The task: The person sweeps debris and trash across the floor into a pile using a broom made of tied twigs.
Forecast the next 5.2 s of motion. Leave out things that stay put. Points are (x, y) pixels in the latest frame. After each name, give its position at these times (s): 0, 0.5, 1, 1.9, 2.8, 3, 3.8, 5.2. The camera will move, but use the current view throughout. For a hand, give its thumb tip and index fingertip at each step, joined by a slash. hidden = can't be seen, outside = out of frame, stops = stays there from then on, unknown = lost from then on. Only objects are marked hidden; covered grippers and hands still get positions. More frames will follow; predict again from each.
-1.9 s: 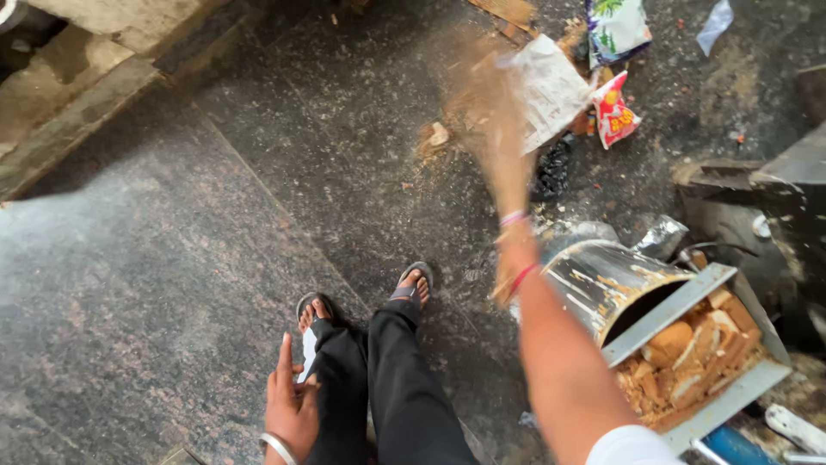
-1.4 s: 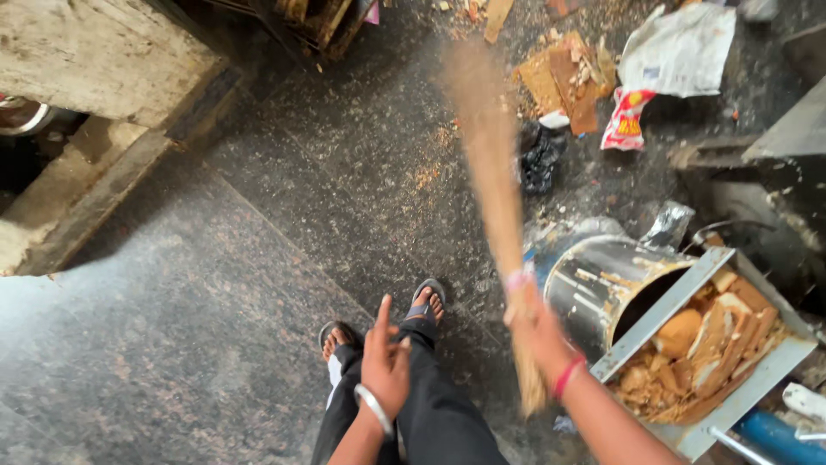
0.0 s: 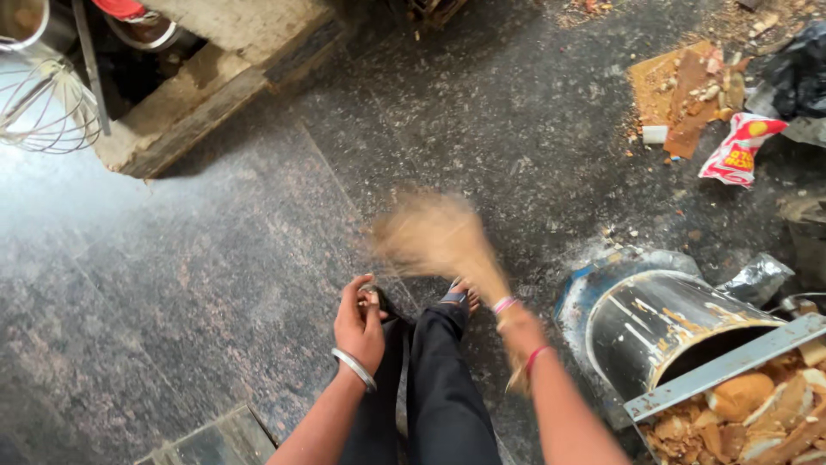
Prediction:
twig broom: (471, 265) (567, 159) (634, 70) (584, 40) (480, 62) outside outside outside
left hand: (372, 298)/(370, 280) (430, 258)/(422, 236) (449, 118)/(446, 97) (544, 116)/(527, 104) (546, 22)/(510, 12) (548, 30)/(512, 18) (527, 29)/(495, 17) (532, 41)/(496, 27)
right hand: (499, 322)/(504, 311) (545, 270)/(563, 246) (592, 152)/(608, 149) (601, 126)/(606, 98) (513, 102)/(508, 91) outside (540, 13)/outside (692, 51)/(716, 25)

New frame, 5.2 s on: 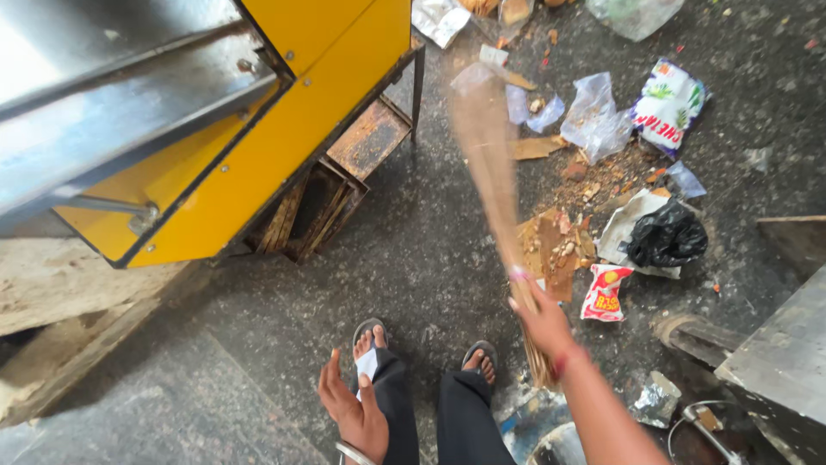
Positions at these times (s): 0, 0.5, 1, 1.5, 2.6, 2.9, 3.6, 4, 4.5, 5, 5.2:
twig broom: (499, 207) (471, 264) (566, 189) (532, 223) (600, 253) (478, 269) (505, 353) (565, 417) (669, 464) (634, 356) (635, 398)
left hand: (363, 374)/(333, 355) (401, 388)/(376, 361) (377, 396)/(356, 366) (412, 371)/(396, 341) (456, 208)/(460, 188) (436, 181)/(441, 164) (502, 248)/(504, 231) (500, 248)/(501, 230) (531, 253)/(535, 235) (579, 231)/(576, 210) (645, 266)/(646, 244)
right hand: (512, 305)/(526, 275) (476, 365)/(477, 343) (523, 272)/(547, 255) (548, 289)/(555, 271) (491, 323)/(511, 321) (416, 296)/(433, 286) (436, 366)/(450, 366) (472, 413)/(504, 427) (579, 425)/(577, 439) (562, 443)/(585, 442) (564, 408)/(580, 406)

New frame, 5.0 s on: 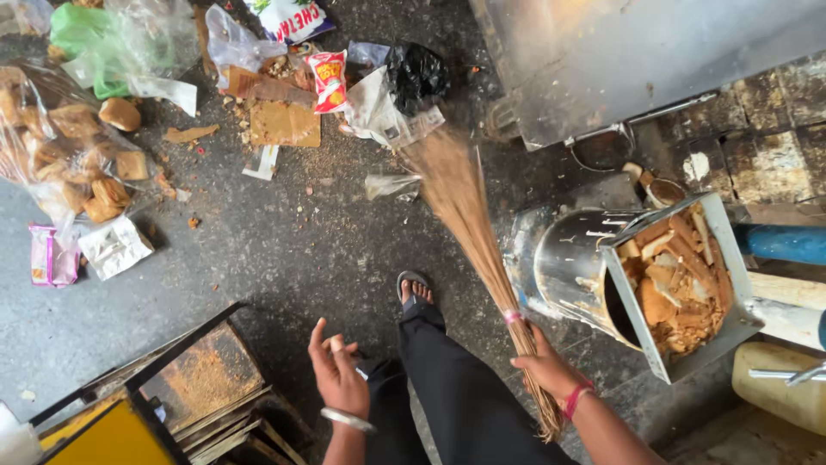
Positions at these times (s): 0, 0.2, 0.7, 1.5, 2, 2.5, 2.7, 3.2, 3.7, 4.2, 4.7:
twig broom: (478, 245) (514, 245) (370, 158) (408, 139) (359, 187) (289, 256) (234, 224) (287, 296) (316, 247) (198, 262) (410, 137)
left hand: (337, 341)/(321, 323) (381, 304)/(367, 283) (364, 314)/(348, 297) (376, 302)/(361, 285) (327, 321)/(314, 302) (230, 361)/(218, 343) (231, 359)/(220, 340) (218, 355)/(208, 338) (196, 352)/(191, 332) (172, 359)/(176, 346) (210, 270)/(210, 259)
right hand: (514, 356)/(524, 322) (498, 317)/(505, 291) (441, 249)/(435, 206) (466, 231)/(463, 194) (423, 280)/(419, 242) (322, 317)/(318, 299) (301, 313)/(295, 270) (290, 373)/(282, 357) (326, 362)/(341, 326) (236, 340)/(235, 311) (422, 250)/(434, 214)

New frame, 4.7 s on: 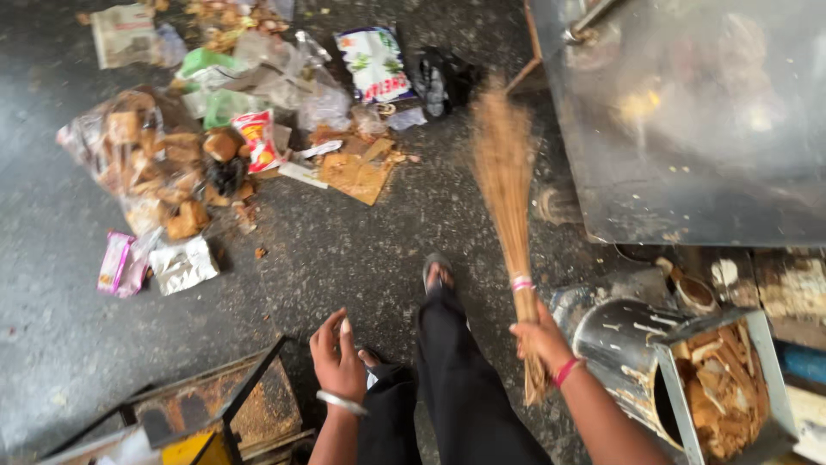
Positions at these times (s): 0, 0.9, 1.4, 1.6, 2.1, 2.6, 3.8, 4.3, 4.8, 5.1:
twig broom: (511, 226) (493, 122) (516, 35) (454, 37) (485, 92) (272, 157) (221, 130) (497, 122) (442, 129) (499, 205)
left hand: (344, 327)/(341, 315) (465, 116)/(457, 110) (380, 148)/(374, 144) (388, 147)/(383, 143) (386, 151)/(382, 146) (297, 209)/(296, 203) (234, 215)/(237, 207) (323, 217)/(326, 212) (406, 225)/(405, 213) (393, 240)/(392, 230)
right hand: (513, 329)/(522, 296) (518, 189)/(519, 162) (502, 117)/(516, 90) (475, 97)/(470, 70) (483, 171)/(493, 145) (322, 205)/(311, 173) (311, 214)/(306, 176) (498, 219)/(514, 180) (486, 242)/(497, 198) (496, 264)/(494, 243)

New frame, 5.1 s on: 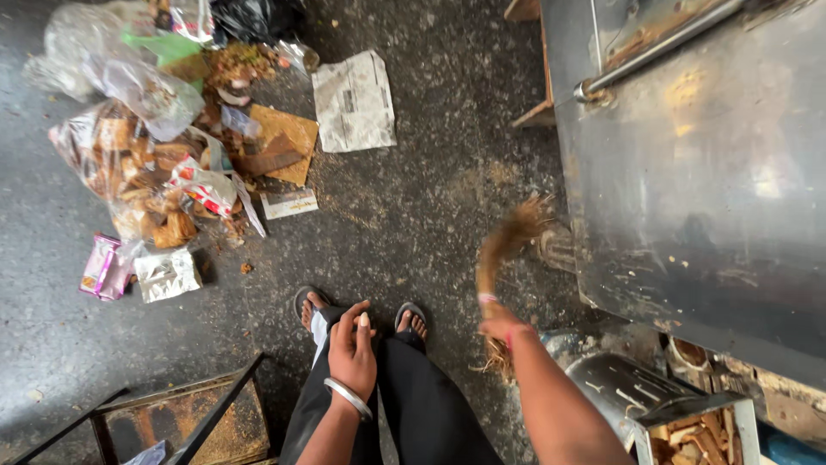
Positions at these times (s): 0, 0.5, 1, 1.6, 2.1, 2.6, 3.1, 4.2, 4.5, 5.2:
twig broom: (493, 265) (450, 236) (222, 179) (400, 133) (444, 37) outside outside outside outside outside
left hand: (364, 318)/(366, 304) (299, 294)/(303, 281) (192, 292)/(195, 278) (289, 220)/(283, 203) (402, 30)/(385, 11) outside outside outside outside outside
right hand: (480, 328)/(482, 302) (426, 336)/(442, 300) (274, 282)/(280, 241) (406, 204)/(405, 193) (514, 167)/(520, 124) (415, 48)/(405, 25) outside outside outside outside

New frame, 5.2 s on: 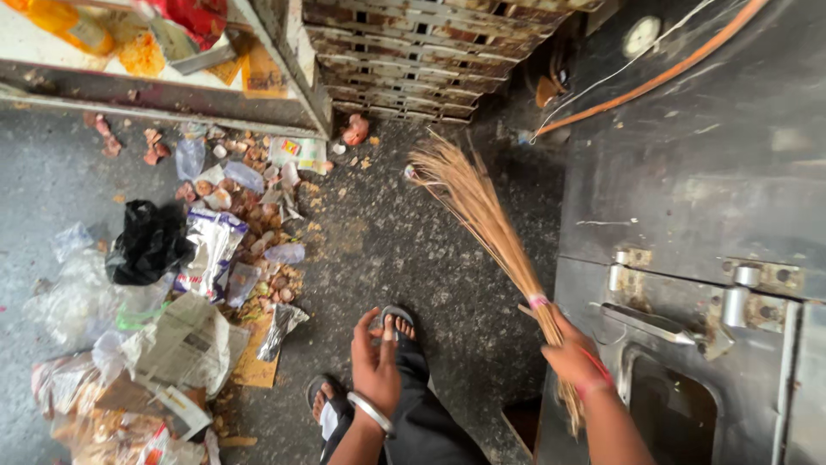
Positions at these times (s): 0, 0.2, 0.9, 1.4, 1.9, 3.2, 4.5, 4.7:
twig broom: (501, 239) (519, 231) (405, 197) (408, 210) (468, 256) (287, 338) (343, 387) (379, 446)
left hand: (389, 329)/(377, 313) (387, 333)/(377, 317) (333, 370)/(317, 352) (339, 386)/(321, 369) (335, 398)/(318, 379) outside outside outside
right hand: (546, 348)/(550, 302) (527, 330)/(535, 289) (470, 288)/(460, 239) (454, 296)/(452, 256) (489, 360)/(501, 315) (349, 406)/(341, 367) outside/(404, 433) outside

